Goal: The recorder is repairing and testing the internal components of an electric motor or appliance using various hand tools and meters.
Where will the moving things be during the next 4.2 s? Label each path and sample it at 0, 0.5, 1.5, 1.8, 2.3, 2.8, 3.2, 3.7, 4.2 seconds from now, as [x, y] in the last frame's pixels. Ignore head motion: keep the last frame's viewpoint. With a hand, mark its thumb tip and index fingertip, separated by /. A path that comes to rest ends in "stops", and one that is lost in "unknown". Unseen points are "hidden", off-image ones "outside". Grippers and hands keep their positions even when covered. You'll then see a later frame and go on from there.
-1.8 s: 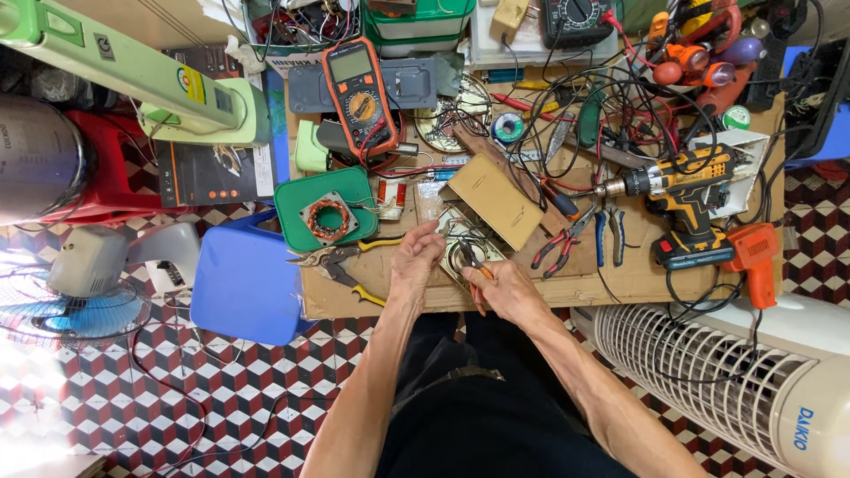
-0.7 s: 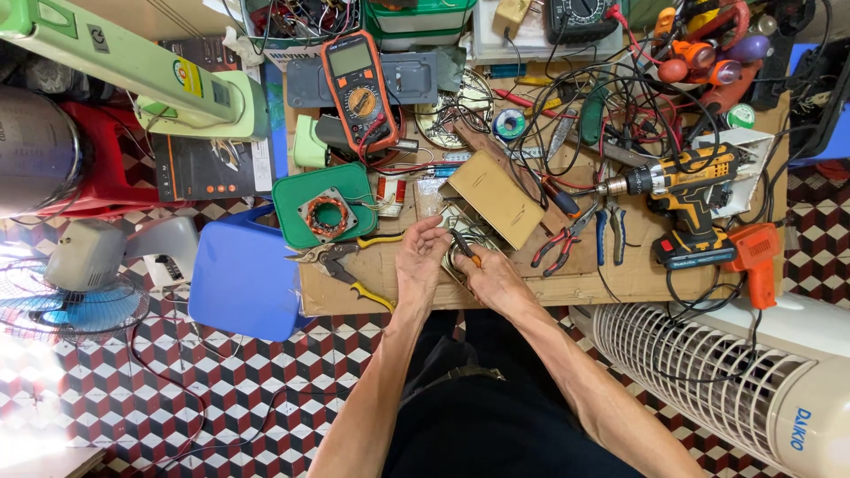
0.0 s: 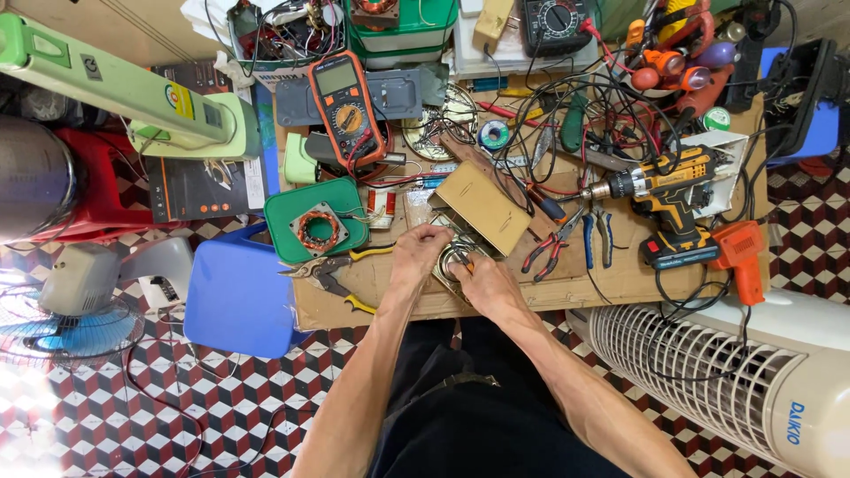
orange-handled pliers: [464, 262] [465, 271] [631, 264] stops
tan device cover: [482, 207] [482, 207] [482, 207] [482, 207] [482, 207] [482, 207] [482, 207] [471, 192] [484, 202]
cream device base with round speaker: [454, 256] [454, 256] [454, 256] [454, 256] [462, 270] [469, 266] [458, 270] [454, 261] [471, 262]
left hand: [449, 233]/[449, 234] [433, 226]/[433, 225] [426, 228]/[424, 228] [438, 255]/[430, 245] [454, 242]/[448, 244] [462, 243]/[451, 246] [468, 248]/[466, 251] [469, 247]/[462, 244] [457, 246]/[455, 246]
right hand: [452, 264]/[466, 267] [469, 278]/[484, 279] [521, 259]/[519, 252] [526, 267]/[525, 259] [522, 315]/[522, 308] [527, 332]/[526, 325] [520, 313]/[517, 305] [453, 229]/[450, 208] [490, 220]/[488, 220]

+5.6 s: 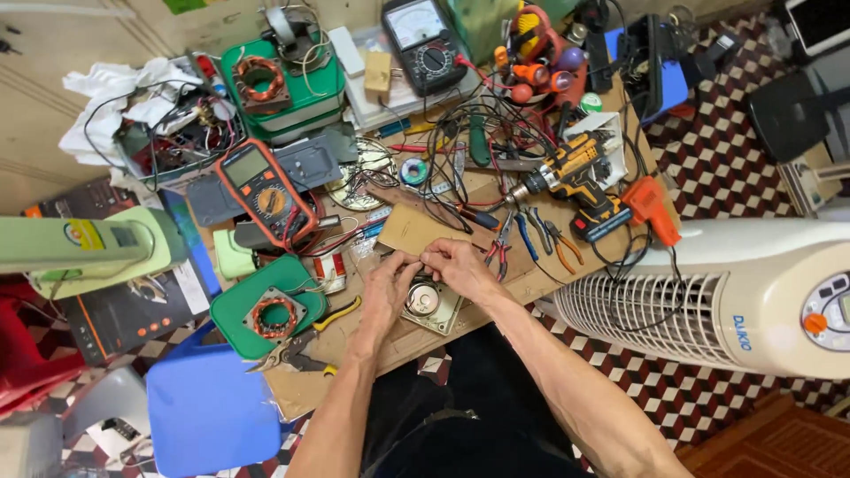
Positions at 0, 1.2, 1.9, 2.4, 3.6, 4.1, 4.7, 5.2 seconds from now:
orange and black screwdriver: hidden [567, 73] [567, 73] [567, 73] [578, 49] [568, 65] [569, 57] [569, 57]
left hand: [417, 266]/[416, 261] [418, 252]/[418, 252] [414, 243]/[412, 245] [413, 238]/[415, 241] [422, 248]/[419, 245] [427, 255]/[425, 254] [419, 249]/[417, 247] [416, 248]/[414, 247]
right hand: [424, 256]/[424, 263] [532, 243]/[545, 227] [503, 233]/[511, 212] [495, 219]/[506, 202] [578, 49]/[591, 27] [566, 64]/[586, 43] [432, 150]/[433, 146] [416, 133]/[414, 123]

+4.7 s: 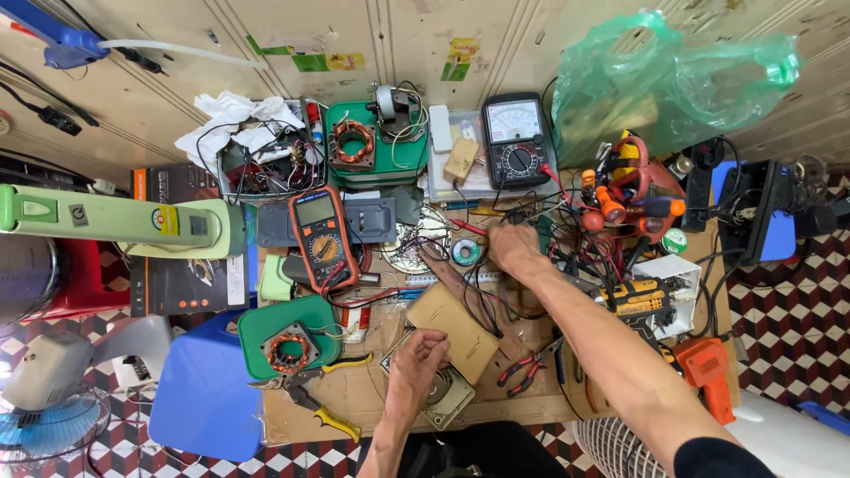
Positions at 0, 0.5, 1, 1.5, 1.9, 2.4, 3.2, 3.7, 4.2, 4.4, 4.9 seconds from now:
yellow-handled wire stripper: [491, 212] [492, 211] [493, 209] [521, 227] [479, 316] [520, 404] [498, 361] [469, 357] stops
thin black wire piece: [444, 343] [443, 342] [449, 343] [449, 342] [436, 360] [417, 386] [432, 348] [441, 347] stops
left hand: [447, 345]/[445, 340] [444, 344]/[442, 340] [447, 344]/[445, 341] [451, 347]/[449, 341] [453, 361]/[440, 330] [512, 383]/[521, 381] [435, 357]/[428, 347] [444, 351]/[443, 343] stops
right hand: [494, 241]/[497, 236] [483, 221]/[485, 210] [500, 226]/[492, 213] [517, 237]/[526, 238] [519, 344]/[511, 348] [513, 427]/[536, 379] [487, 384]/[495, 355] [479, 387]/[486, 348] [478, 387]/[487, 347] [477, 386]/[487, 348] [472, 382]/[484, 351]

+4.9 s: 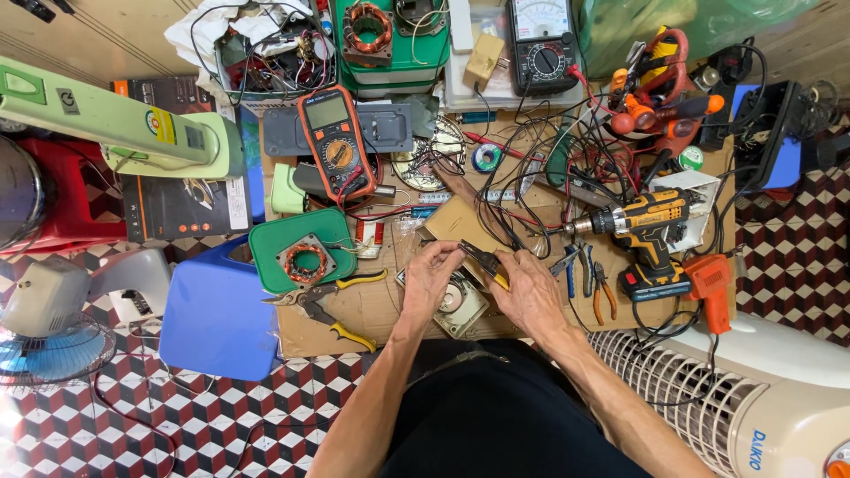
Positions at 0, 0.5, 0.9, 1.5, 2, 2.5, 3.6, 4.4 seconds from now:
yellow-handled wire stripper: [486, 262] [485, 262] [486, 262] [487, 265] [484, 261] [483, 256] [524, 244] [528, 277]
left hand: [461, 254]/[462, 247] [460, 253]/[461, 248] [461, 252]/[462, 248] [462, 253]/[462, 249] [458, 250]/[458, 244] [457, 245]/[458, 244] [456, 249]/[457, 240] [426, 249]/[430, 234]
right hand: [489, 280]/[501, 252] [488, 279]/[501, 253] [491, 279]/[502, 255] [486, 275]/[499, 262] [490, 278]/[498, 253] [498, 272]/[501, 249] [517, 257]/[512, 255] [519, 291]/[508, 297]

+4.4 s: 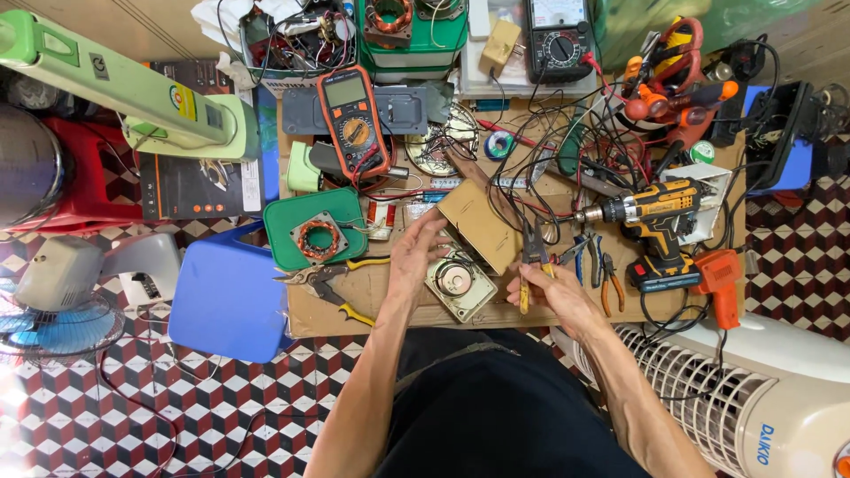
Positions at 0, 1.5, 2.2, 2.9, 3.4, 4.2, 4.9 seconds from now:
yellow-handled wire stripper: [534, 255] [522, 230] [510, 206] [494, 247] stops
left hand: [434, 227]/[438, 214] [479, 240]/[467, 208] [482, 242]/[476, 227] [465, 235]/[466, 232] stops
right hand: [525, 267]/[513, 276] [506, 245]/[504, 243] [491, 231]/[492, 219] [497, 263]/[512, 238] stops

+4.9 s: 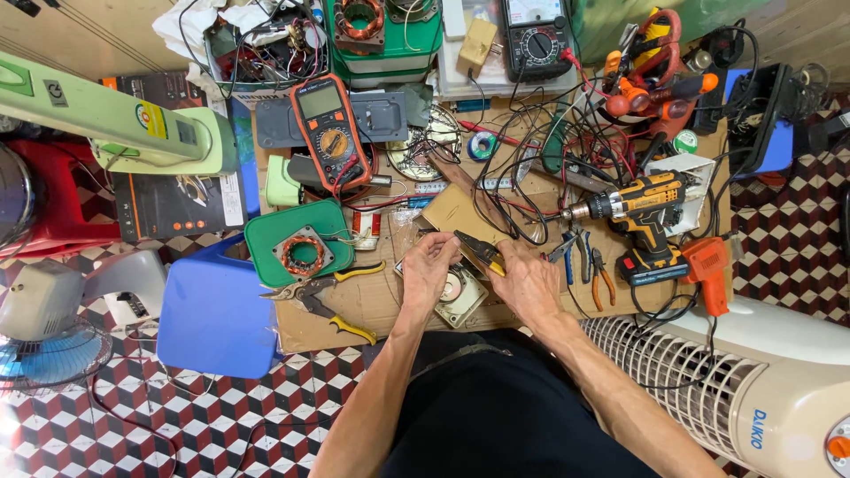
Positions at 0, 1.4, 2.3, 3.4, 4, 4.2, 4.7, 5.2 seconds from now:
yellow-handled wire stripper: [485, 254] [563, 223] [548, 248] [558, 250] stops
thin black wire piece: [456, 236] [457, 237] [454, 240] [476, 317] [512, 271] [513, 266] [467, 328] [474, 384]
left hand: [456, 241]/[455, 238] [454, 242]/[457, 238] [454, 244]/[450, 226] [386, 293]/[401, 306] [391, 380]/[394, 373] [398, 386]/[399, 380] [437, 353]/[442, 339] [465, 409]/[462, 378]
right hand: [489, 267]/[502, 248] [547, 237]/[549, 255] [525, 271]/[544, 248] [553, 336]/[547, 328] [510, 272]/[518, 268] [512, 269]/[521, 266] [504, 320]/[501, 313] [499, 380]/[494, 365]

